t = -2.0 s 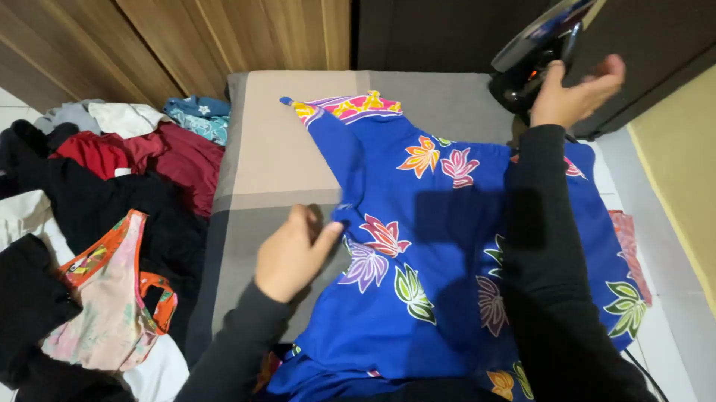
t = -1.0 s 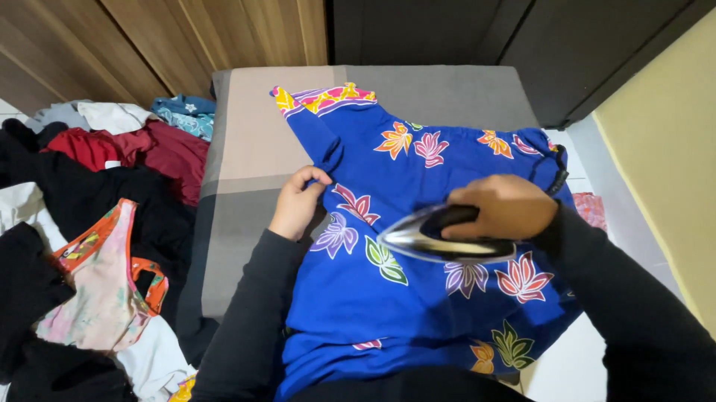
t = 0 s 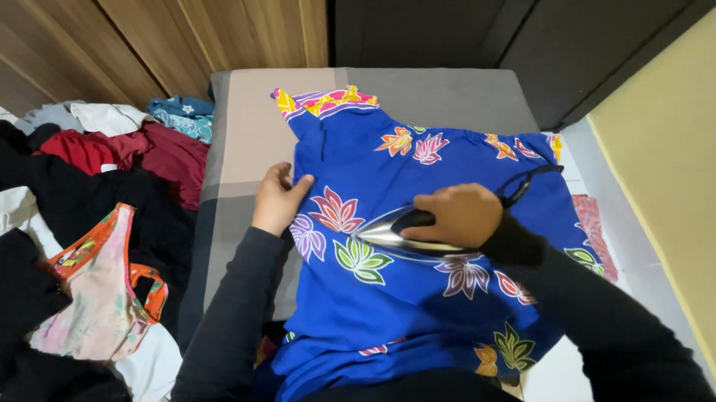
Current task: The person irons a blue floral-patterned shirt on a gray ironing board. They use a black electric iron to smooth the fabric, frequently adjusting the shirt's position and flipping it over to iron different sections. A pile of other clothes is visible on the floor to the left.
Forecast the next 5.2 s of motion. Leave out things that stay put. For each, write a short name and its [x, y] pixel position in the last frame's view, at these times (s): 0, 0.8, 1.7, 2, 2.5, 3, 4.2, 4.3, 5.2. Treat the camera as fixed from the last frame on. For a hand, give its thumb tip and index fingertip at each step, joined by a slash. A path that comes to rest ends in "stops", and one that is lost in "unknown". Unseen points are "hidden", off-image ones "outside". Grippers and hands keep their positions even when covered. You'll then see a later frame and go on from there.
blue floral shirt: [425, 268] [406, 251] [403, 277] [402, 298] [415, 295] [402, 267] [422, 245] [424, 241] [424, 253]
black electric iron: [414, 232] [410, 170] [330, 218] [331, 269] [361, 265] [335, 217] [449, 73] [460, 58] [457, 75]
left hand: [319, 181]/[293, 169] [297, 180]/[288, 186] [276, 340]/[296, 329] [241, 325]/[228, 346] [295, 194]/[289, 196] [271, 181]/[277, 179] [292, 199]/[274, 212] [293, 203]/[274, 215] [308, 276]/[292, 282]
right hand: [403, 236]/[429, 215] [399, 150]/[418, 144] [310, 203]/[341, 198] [312, 264]/[340, 248] [352, 254]/[375, 238] [310, 199]/[342, 191] [483, 58]/[479, 73] [498, 50]/[486, 66] [489, 235]/[502, 228]

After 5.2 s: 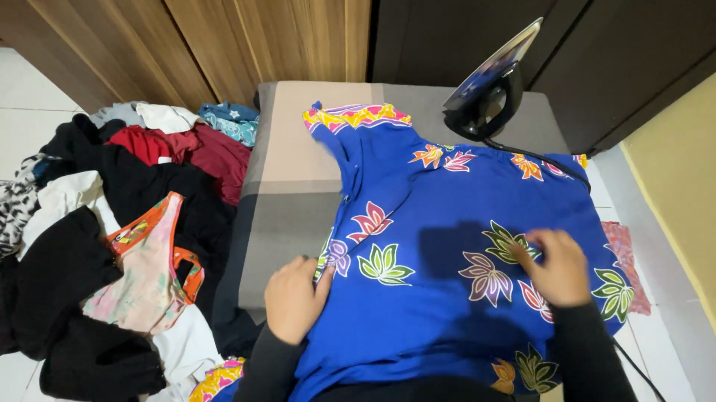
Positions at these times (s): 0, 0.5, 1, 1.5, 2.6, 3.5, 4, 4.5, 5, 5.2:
blue floral shirt: [447, 257] [442, 265] [458, 279] [442, 288] [435, 269] [435, 259] [429, 256] [414, 267] stops
black electric iron: [490, 92] [490, 92] [490, 92] [490, 92] [490, 92] [490, 92] [419, 139] [375, 178] [348, 162] [335, 163]
left hand: [335, 269]/[319, 275] [306, 306]/[315, 291] [315, 361]/[310, 354] [323, 245]/[318, 219] [318, 157]/[307, 152] [307, 139]/[295, 146] [297, 137]/[290, 143] [284, 134]/[282, 141] [284, 135]/[282, 141] [282, 145]/[276, 150]
right hand: [513, 246]/[526, 241] [627, 275]/[633, 282] [636, 277]/[652, 290] [389, 224]/[390, 222] [411, 155]/[401, 147] [500, 108]/[537, 97] [421, 129]/[446, 120] [359, 159]/[387, 154] [329, 144]/[359, 140] [318, 147]/[346, 140]

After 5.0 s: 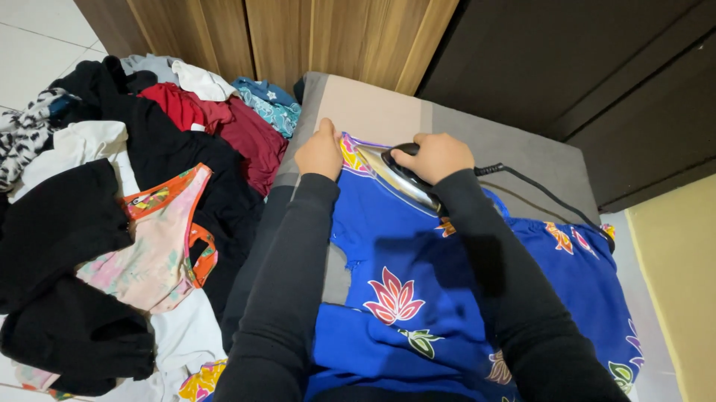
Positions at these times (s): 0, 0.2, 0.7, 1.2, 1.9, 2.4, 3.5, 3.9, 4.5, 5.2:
blue floral shirt: [447, 301] [444, 299] [453, 308] [458, 312] [451, 316] [455, 307] [458, 306] [471, 307] [452, 288] [453, 286]
black electric iron: [403, 175] [389, 173] [387, 171] [382, 184] [347, 219] [342, 209] [376, 212] [405, 255] [427, 179] [390, 167]
left hand: [338, 132]/[332, 137] [330, 141]/[321, 144] [376, 223]/[350, 228] [336, 244]/[322, 257] [333, 247]/[325, 258] [351, 259]/[342, 255] [323, 234]/[318, 233] [350, 151]/[333, 144] [344, 133]/[331, 138] [329, 126]/[326, 132]
right hand: [391, 154]/[417, 155] [380, 154]/[404, 152] [376, 147]/[399, 150] [372, 163]/[392, 161] [338, 207]/[355, 196] [329, 195]/[348, 184] [367, 199]/[385, 189] [399, 247]/[421, 238] [416, 152]/[443, 164] [374, 146]/[400, 150]

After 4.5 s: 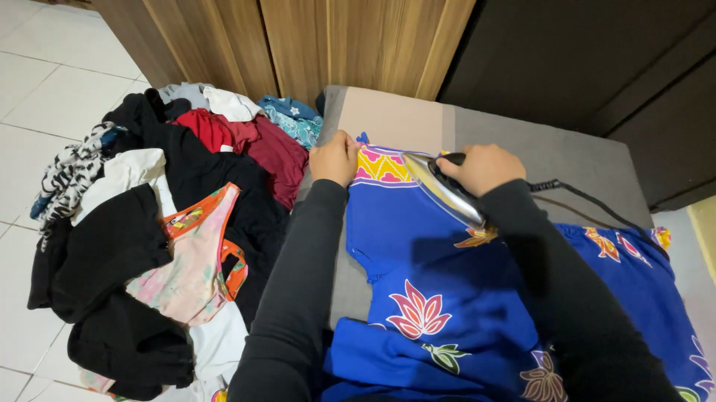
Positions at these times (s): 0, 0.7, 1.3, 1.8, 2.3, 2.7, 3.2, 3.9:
black electric iron: [447, 188] [408, 177] [391, 199] [378, 247] [388, 182] [387, 193] [379, 261] [385, 184]
left hand: [362, 145]/[349, 151] [347, 139]/[345, 145] [317, 126]/[324, 132] [296, 127]/[305, 134] [302, 124]/[310, 131] [307, 127]/[313, 135] stops
right hand: [434, 162]/[464, 171] [390, 157]/[418, 159] [379, 179]/[402, 176] [372, 233]/[399, 225] [376, 160]/[407, 157] [374, 175]/[400, 166] [376, 254]/[402, 243] [373, 162]/[403, 161]

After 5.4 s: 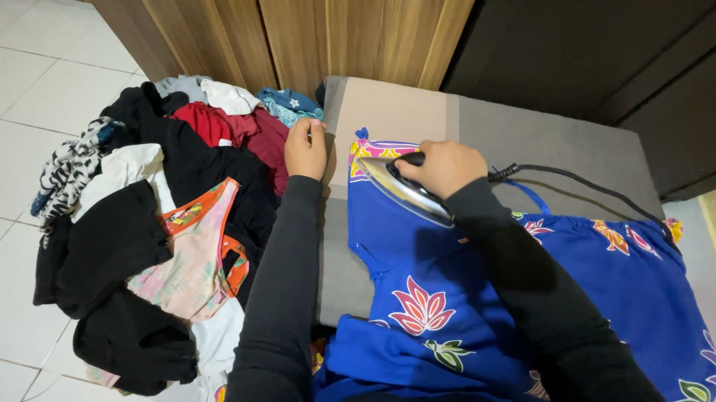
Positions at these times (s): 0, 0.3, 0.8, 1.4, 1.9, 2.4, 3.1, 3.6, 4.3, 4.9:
blue floral shirt: [475, 307] [475, 307] [505, 291] [531, 296] [504, 307] [511, 293] [440, 197] [440, 221] [456, 250] [483, 242]
black electric iron: [405, 188] [411, 178] [545, 136] [651, 121] [645, 117] stops
left hand: [315, 120]/[321, 127] [334, 129]/[333, 134] [383, 172]/[366, 145] [418, 189]/[404, 155] [443, 251]/[436, 230] [362, 157]/[365, 152] [322, 25]/[314, 12] [341, 168]/[322, 126] [268, 265]/[268, 274] [322, 346]/[315, 341]
right hand: [394, 166]/[425, 162] [399, 156]/[424, 158] [566, 121]/[576, 122] [656, 139]/[669, 138] [648, 179]/[667, 165] [603, 221]/[609, 211] [535, 54]/[551, 42] [523, 170]/[531, 149] [681, 319]/[685, 287] [695, 281]/[700, 286]

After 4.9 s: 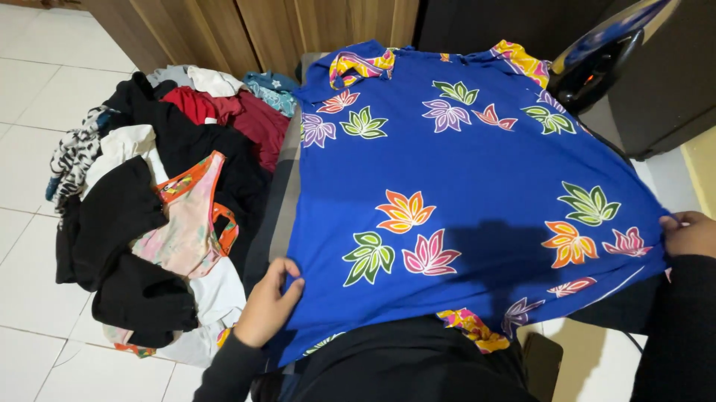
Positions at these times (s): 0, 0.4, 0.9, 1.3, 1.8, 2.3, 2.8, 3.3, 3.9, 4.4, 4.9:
blue floral shirt: [459, 195] [453, 185] [442, 182] [446, 172] [446, 184] [438, 174] [448, 193] [413, 176] [403, 183] [443, 181] [450, 185]
black electric iron: [599, 61] [599, 61] [622, 38] [453, 205] [427, 130] [417, 96] [386, 178] [359, 125] [343, 119] [336, 149] [339, 187]
left hand: [301, 281]/[295, 277] [296, 255]/[287, 261] [307, 246]/[288, 241] [313, 240]/[298, 229] [333, 131]/[317, 116] [314, 109]/[301, 109] [301, 98]/[298, 102] [297, 99]/[296, 104] [305, 166]/[299, 172] [307, 216]/[304, 219] [296, 242]/[300, 260]
right hand: [664, 217]/[669, 221] [616, 116]/[650, 103] [617, 59]/[640, 61] [448, 193]/[475, 183] [415, 107]/[443, 103] [399, 63]/[427, 71] [369, 154]/[400, 158] [336, 95]/[367, 100] [319, 87]/[350, 92] [315, 123]/[346, 123] [317, 171]/[347, 162]

